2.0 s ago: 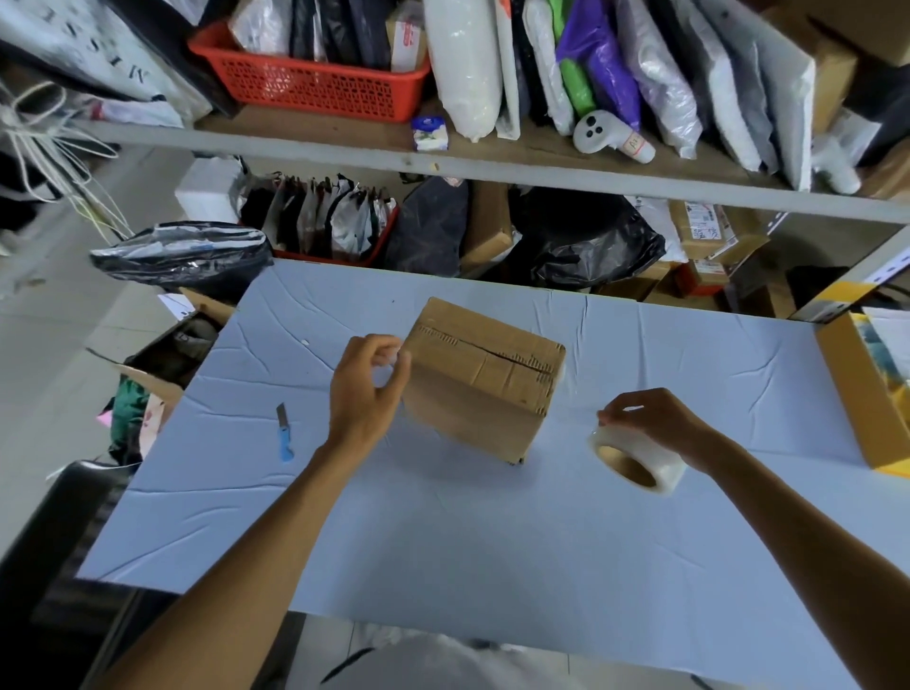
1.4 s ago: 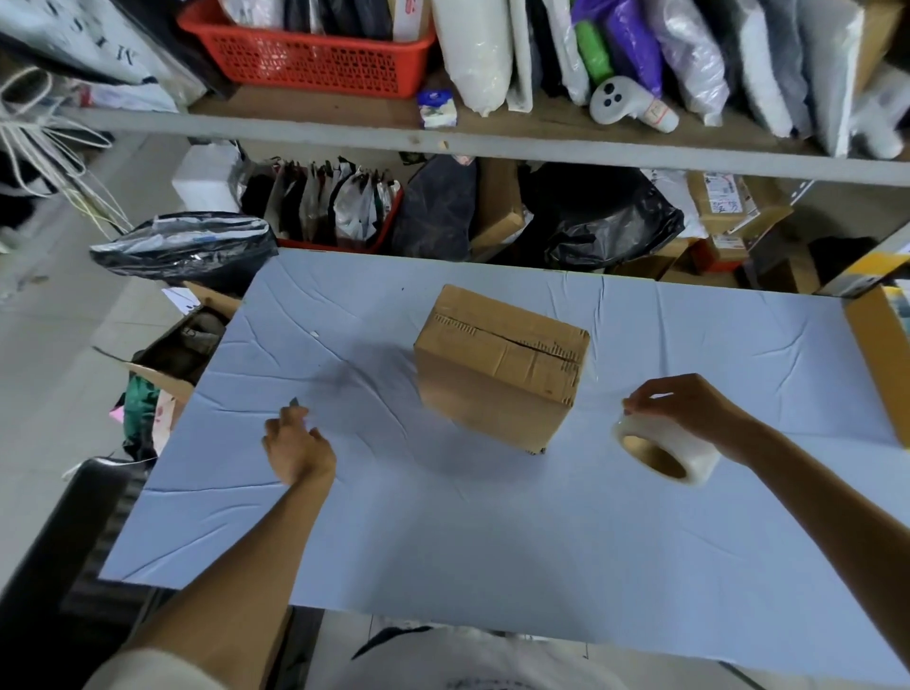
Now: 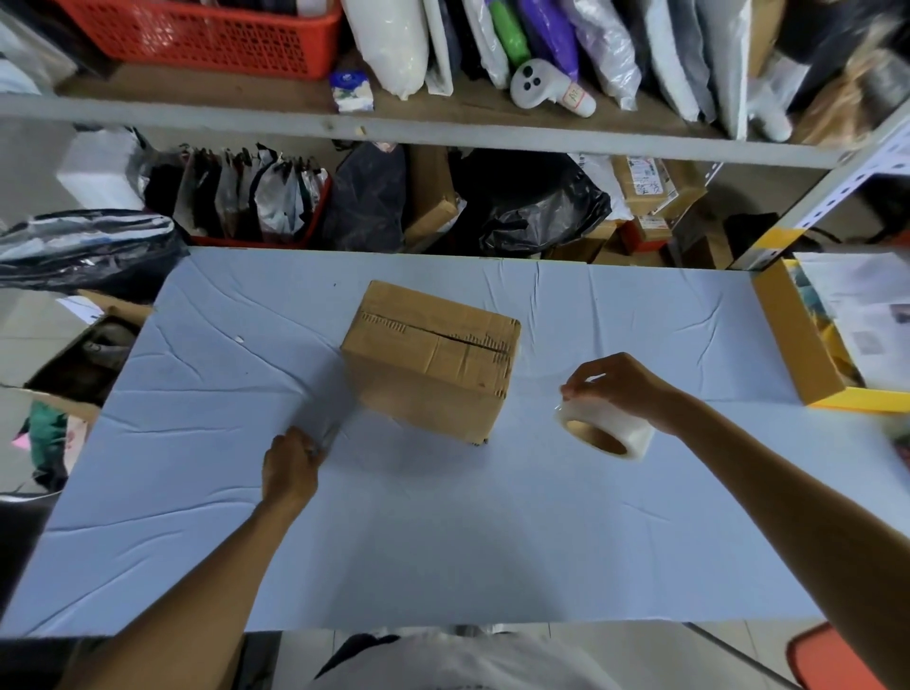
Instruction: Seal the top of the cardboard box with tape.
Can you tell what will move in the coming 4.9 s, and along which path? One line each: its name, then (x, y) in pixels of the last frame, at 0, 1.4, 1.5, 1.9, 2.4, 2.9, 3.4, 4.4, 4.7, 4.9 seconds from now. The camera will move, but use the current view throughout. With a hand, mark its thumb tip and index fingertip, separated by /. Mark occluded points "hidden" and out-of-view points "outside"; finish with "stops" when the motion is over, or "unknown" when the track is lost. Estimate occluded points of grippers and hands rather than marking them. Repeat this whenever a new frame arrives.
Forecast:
brown cardboard box: (431, 361) (438, 358) (441, 358) (442, 359) (444, 360) (450, 360) (455, 359) (441, 356) stops
roll of clear tape: (604, 427) (643, 431) (647, 427) (655, 423) (661, 418) (678, 398) (643, 423) (624, 462) (624, 463) (628, 470)
small blue-handled knife: (316, 452) (534, 357) (536, 358) (538, 359) (540, 369) (545, 381) (558, 381) (540, 384) stops
left hand: (315, 454)/(305, 453) (536, 343)/(520, 362) (537, 345)/(522, 364) (536, 348)/(529, 366) (540, 363)/(532, 373) (547, 382)/(544, 395) (561, 382)/(558, 394) (550, 384)/(544, 393) stops
right hand: (561, 387)/(564, 394) (583, 379)/(585, 391) (585, 373)/(587, 390) (585, 373)/(591, 392) (591, 369)/(599, 386) (606, 357)/(613, 370) (603, 375)/(597, 388) (590, 413)/(586, 419) (594, 415)/(591, 419) (594, 417)/(609, 426)

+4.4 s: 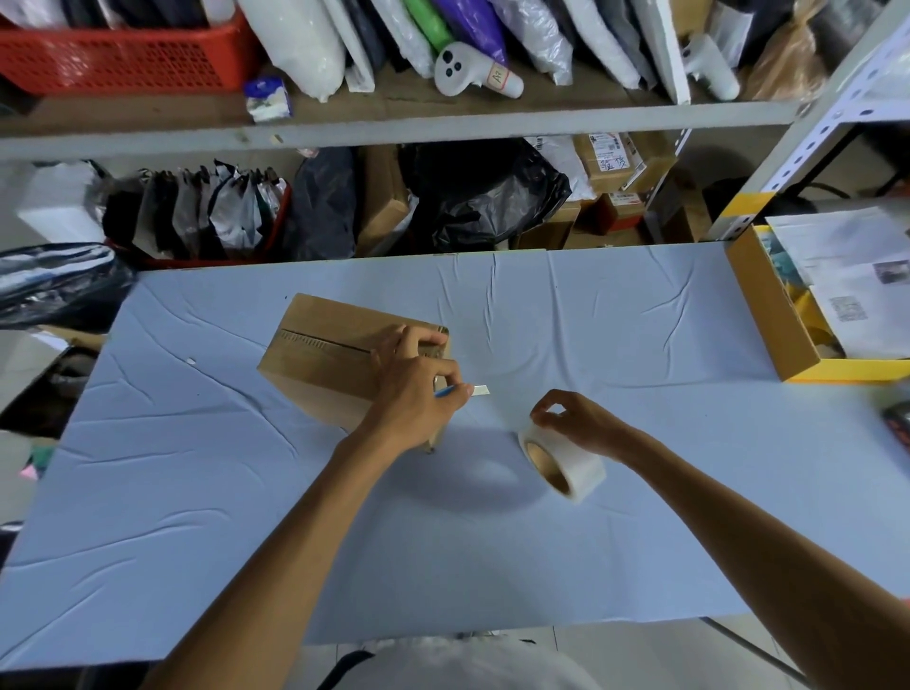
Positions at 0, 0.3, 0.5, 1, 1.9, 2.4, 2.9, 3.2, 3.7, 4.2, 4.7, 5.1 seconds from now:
roll of clear tape: (560, 462) (563, 463) (568, 470) (569, 470) (556, 459) (523, 390) (520, 401) (533, 401) stops
small blue-handled knife: (452, 390) (452, 391) (451, 391) (450, 389) (448, 382) (429, 388) (429, 419) (435, 446) (412, 498) stops
left hand: (472, 388)/(461, 398) (470, 389)/(461, 400) (470, 388)/(459, 399) (469, 387)/(458, 398) (463, 379)/(452, 392) (442, 377)/(431, 387) (442, 402)/(423, 426) (456, 437)/(434, 460) (416, 500)/(403, 490) (430, 331)/(429, 300) (449, 366)/(428, 319) (445, 369)/(424, 322)
right hand: (534, 411)/(532, 416) (539, 412)/(539, 417) (540, 414)/(559, 422) (547, 419)/(568, 418) (516, 442)/(547, 412) (516, 411)/(524, 373) (511, 428)/(520, 385) (499, 373)/(510, 351) (472, 361)/(471, 369) (451, 366)/(460, 351) (448, 372)/(461, 359) (448, 347)/(453, 338)

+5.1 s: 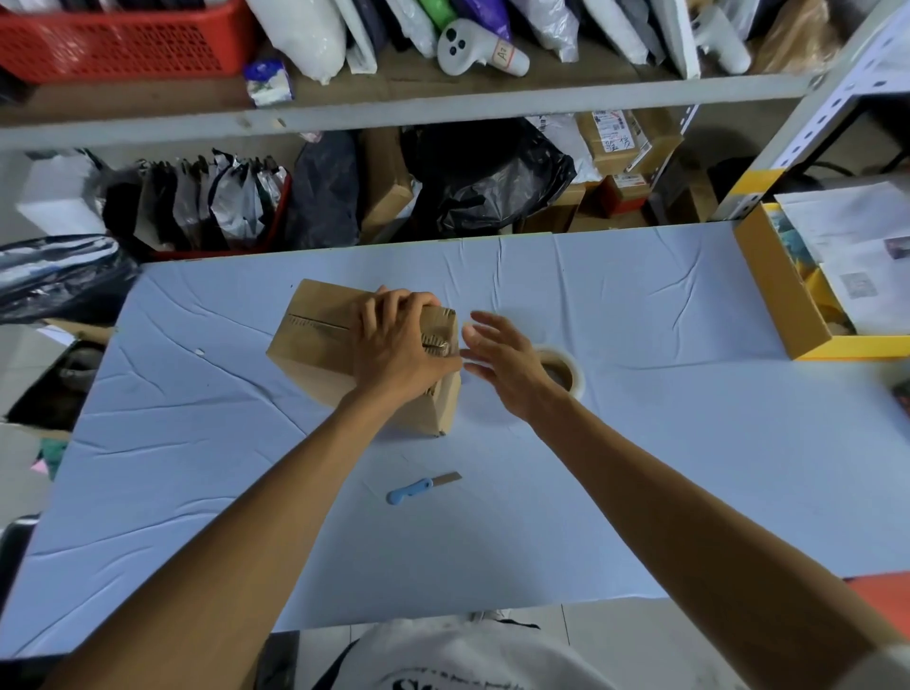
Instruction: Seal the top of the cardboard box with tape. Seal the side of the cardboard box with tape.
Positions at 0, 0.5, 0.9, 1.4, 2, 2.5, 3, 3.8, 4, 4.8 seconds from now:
roll of clear tape: (550, 378) (550, 378) (550, 378) (548, 385) (529, 336) (507, 281) (501, 284) (498, 263) (494, 278) (498, 291)
left hand: (457, 353)/(435, 305) (457, 354)/(432, 305) (449, 371)/(433, 307) (446, 335)/(416, 300) (457, 337)/(423, 275) (470, 291)/(486, 249) (468, 277)/(463, 255) (472, 260)/(462, 249) (467, 260)/(462, 264) (463, 241)/(460, 261)
right hand: (459, 330)/(463, 322) (453, 325)/(446, 327) (445, 346)/(451, 331) (577, 369)/(547, 361) (535, 372)/(532, 339) (507, 315)/(514, 269) (504, 319)/(511, 270) (501, 293)/(507, 251) (497, 300)/(500, 273) (509, 278)/(513, 289)

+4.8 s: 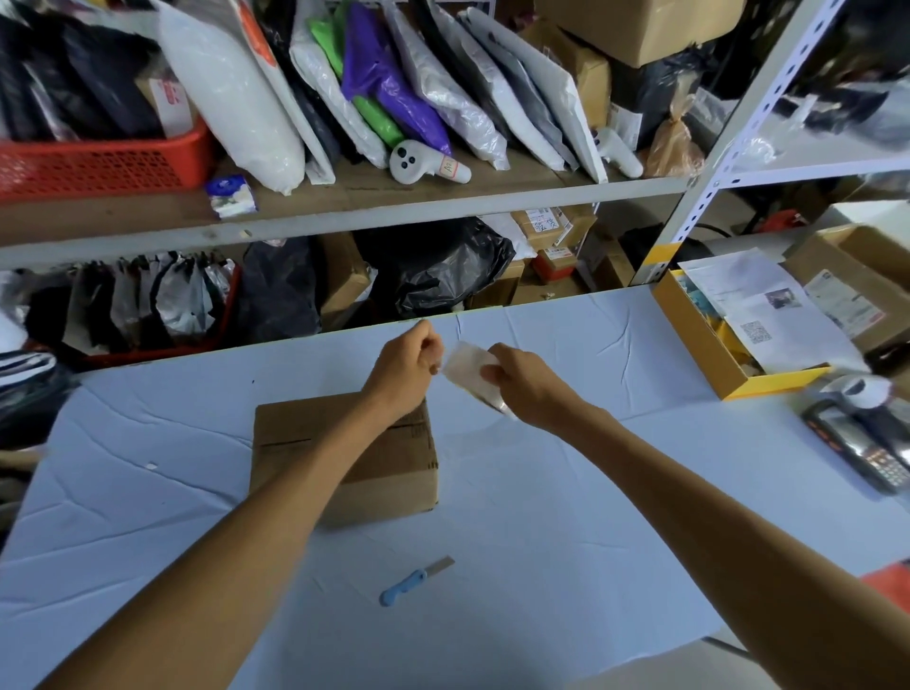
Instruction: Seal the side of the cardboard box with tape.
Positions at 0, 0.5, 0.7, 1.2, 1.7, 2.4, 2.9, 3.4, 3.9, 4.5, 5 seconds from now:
roll of clear tape: (479, 378) (477, 382) (477, 380) (485, 398) (537, 439) (520, 498) (478, 546) (466, 539) (461, 541) (457, 536) (459, 532)
left hand: (441, 335)/(440, 354) (461, 352)/(449, 351) (454, 341)/(445, 343) (439, 313)/(432, 322) (431, 316)/(422, 324) (417, 316)/(410, 320) (418, 355)/(416, 350) (421, 363)/(421, 354) (413, 372)/(412, 365) (422, 388)/(424, 372) (414, 399)/(422, 391)
right hand: (486, 365)/(489, 372) (474, 373)/(477, 368) (460, 369)/(473, 361) (469, 371)/(488, 390) (490, 392)/(531, 412) (474, 428)/(512, 452) (454, 462)/(505, 503) (438, 462)/(493, 500) (433, 465)/(486, 502) (425, 460)/(473, 495) (424, 460)/(474, 493)

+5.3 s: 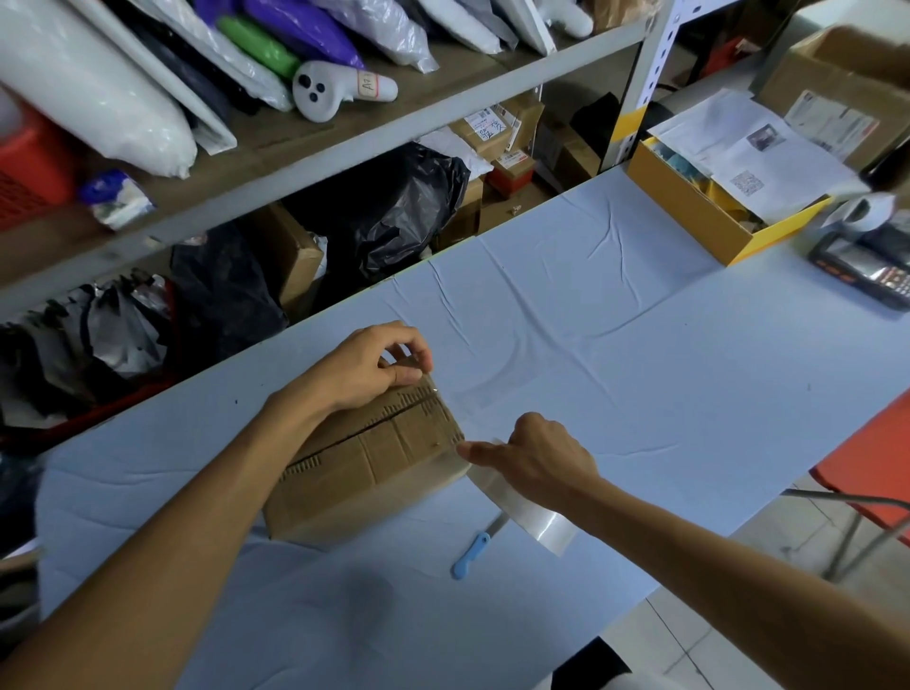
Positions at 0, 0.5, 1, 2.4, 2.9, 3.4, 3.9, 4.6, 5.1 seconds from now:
brown cardboard box: (363, 455) (363, 455) (359, 452) (347, 436) (345, 436) (347, 439) (345, 441) (349, 447) (343, 450)
roll of clear tape: (523, 504) (522, 498) (514, 485) (500, 433) (500, 440) (527, 466) (554, 466) (566, 465) (564, 472)
left hand: (422, 370)/(432, 367) (420, 372)/(437, 369) (426, 397)/(440, 375) (449, 390)/(434, 362) (452, 390)/(455, 379) (449, 389)/(450, 378) (446, 388)/(449, 379) (447, 391)/(453, 381) (437, 389)/(442, 385)
right hand: (456, 436)/(522, 451) (456, 437)/(525, 453) (459, 424)/(522, 447) (472, 406)/(483, 398) (475, 407)/(482, 400) (480, 417)/(480, 423) (497, 435)/(495, 435) (530, 430)/(524, 438) (519, 430)/(518, 440)

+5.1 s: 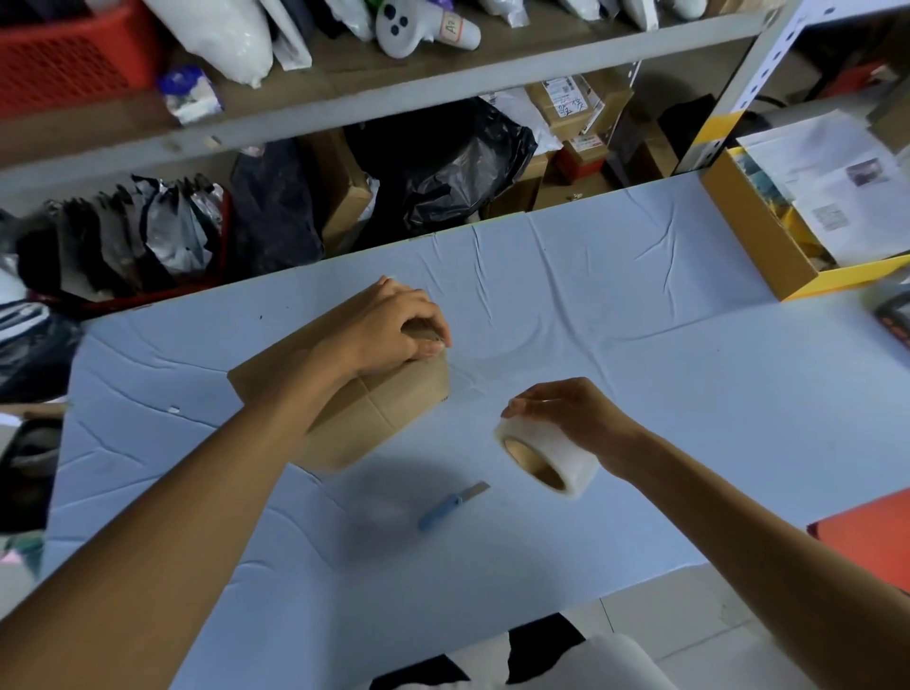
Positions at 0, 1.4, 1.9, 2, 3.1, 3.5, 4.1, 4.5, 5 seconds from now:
roll of clear tape: (546, 454) (556, 444) (551, 436) (549, 437) (549, 446) (551, 442) (594, 434) (563, 437) (562, 457)
small blue-handled knife: (452, 505) (451, 500) (434, 389) (425, 356) (448, 363) (442, 368) (428, 400) (443, 404) (442, 405)
left hand: (444, 344)/(449, 342) (476, 509)/(451, 489) (447, 377)/(443, 380) (440, 340)/(430, 349) (458, 354)/(443, 364) (450, 366)/(435, 374) (447, 380)/(433, 389) (460, 390)/(448, 391) (462, 393)/(448, 395)
right hand: (513, 403)/(509, 413) (513, 401)/(510, 404) (508, 397)/(504, 402) (504, 397)/(504, 400) (503, 401)/(499, 403) (509, 396)/(501, 400) (557, 389)/(541, 396) (532, 396)/(525, 396) (526, 394)/(536, 411)

